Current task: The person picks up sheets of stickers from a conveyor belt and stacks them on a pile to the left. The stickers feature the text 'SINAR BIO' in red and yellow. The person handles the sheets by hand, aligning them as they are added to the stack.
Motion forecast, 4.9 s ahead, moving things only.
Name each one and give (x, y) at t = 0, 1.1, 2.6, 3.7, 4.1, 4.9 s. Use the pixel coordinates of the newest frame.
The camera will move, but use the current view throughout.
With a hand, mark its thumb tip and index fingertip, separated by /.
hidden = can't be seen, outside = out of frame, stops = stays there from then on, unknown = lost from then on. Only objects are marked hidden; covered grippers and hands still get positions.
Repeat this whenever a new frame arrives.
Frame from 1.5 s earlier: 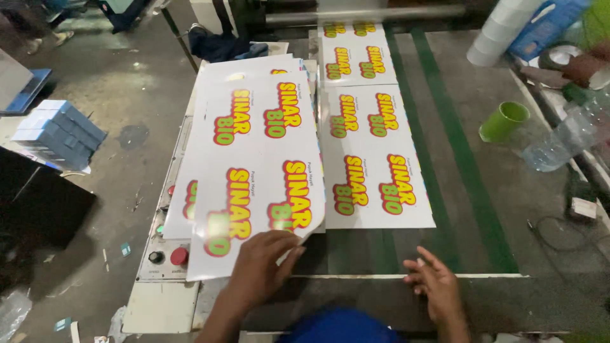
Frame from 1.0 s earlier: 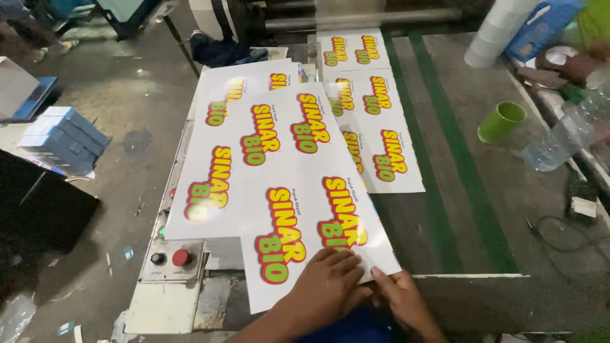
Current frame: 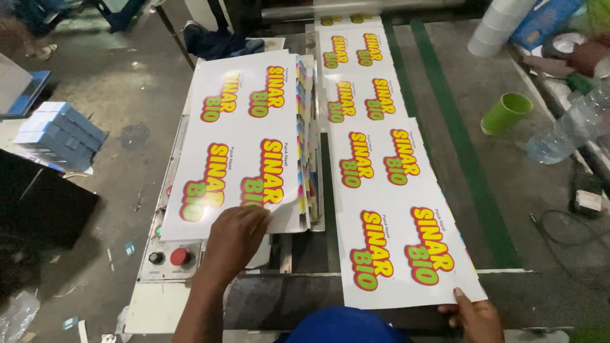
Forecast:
SINAR BIO sticker sheet: (396, 205) (373, 145) (373, 145) hidden hidden hidden
SINAR BIO sticker sheet: (241, 141) (219, 136) (395, 183) (370, 146) (371, 124) (371, 124)
SINAR BIO sticker sheet: hidden (283, 169) (217, 163) (214, 150) (272, 158) (392, 200)
left hand: (267, 221)/(265, 217) (248, 213)/(242, 205) (270, 252)/(252, 218) (248, 237)/(246, 220) (308, 249)/(309, 233) (278, 242)/(264, 217)
right hand: (457, 290)/(452, 286) (425, 253)/(425, 243) (465, 269)/(465, 260) (426, 221)/(427, 218) (388, 246)/(384, 236) (435, 280)/(433, 275)

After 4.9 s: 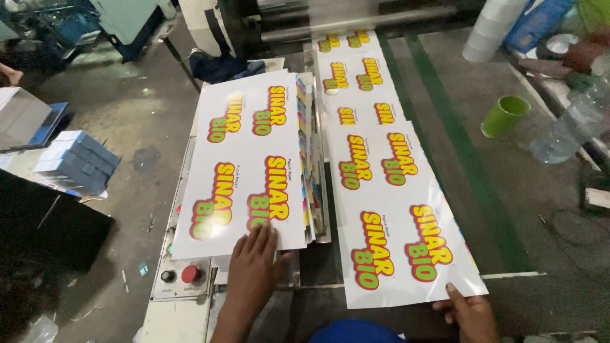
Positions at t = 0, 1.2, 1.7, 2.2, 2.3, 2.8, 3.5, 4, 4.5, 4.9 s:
SINAR BIO sticker sheet: (396, 208) (384, 174) (357, 137) (357, 137) (357, 137) (357, 137) hidden hidden hidden hidden
SINAR BIO sticker sheet: (245, 160) (237, 162) (269, 188) (322, 204) (344, 197) (400, 211) (384, 194) (372, 155) stops
SINAR BIO sticker sheet: hidden (189, 192) (189, 192) (189, 192) (189, 192) (245, 158) (242, 163) (246, 176) (294, 208) (334, 215)
left hand: (286, 255)/(272, 231) (233, 230)/(227, 226) (349, 271)/(345, 258) (323, 277)/(318, 253) (302, 268)/(295, 243) (268, 252)/(266, 243) (263, 244)/(258, 237) (281, 253)/(280, 244) (366, 295)/(360, 276) (295, 257)/(289, 241)
right hand: (448, 287)/(445, 283) (436, 259)/(434, 255) (386, 265)/(377, 251) (418, 267)/(410, 260) (432, 270)/(426, 263) (482, 299)/(480, 295) (448, 269)/(447, 264) (441, 270)/(443, 260) (380, 274)/(370, 268) (428, 272)/(421, 266)

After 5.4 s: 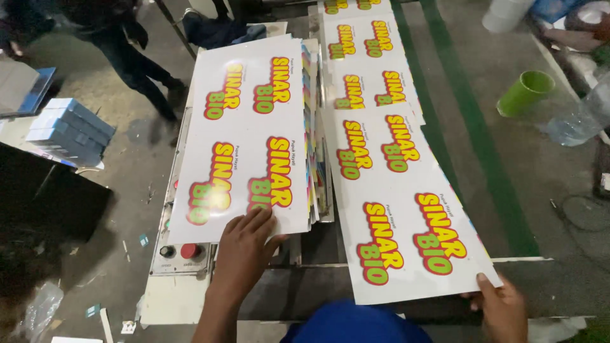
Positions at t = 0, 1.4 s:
SINAR BIO sticker sheet: (400, 195) (347, 137)
SINAR BIO sticker sheet: (248, 135) (215, 146)
left hand: (282, 237)/(272, 221) (262, 233)/(257, 226)
right hand: (479, 274)/(475, 271) (434, 231)/(435, 219)

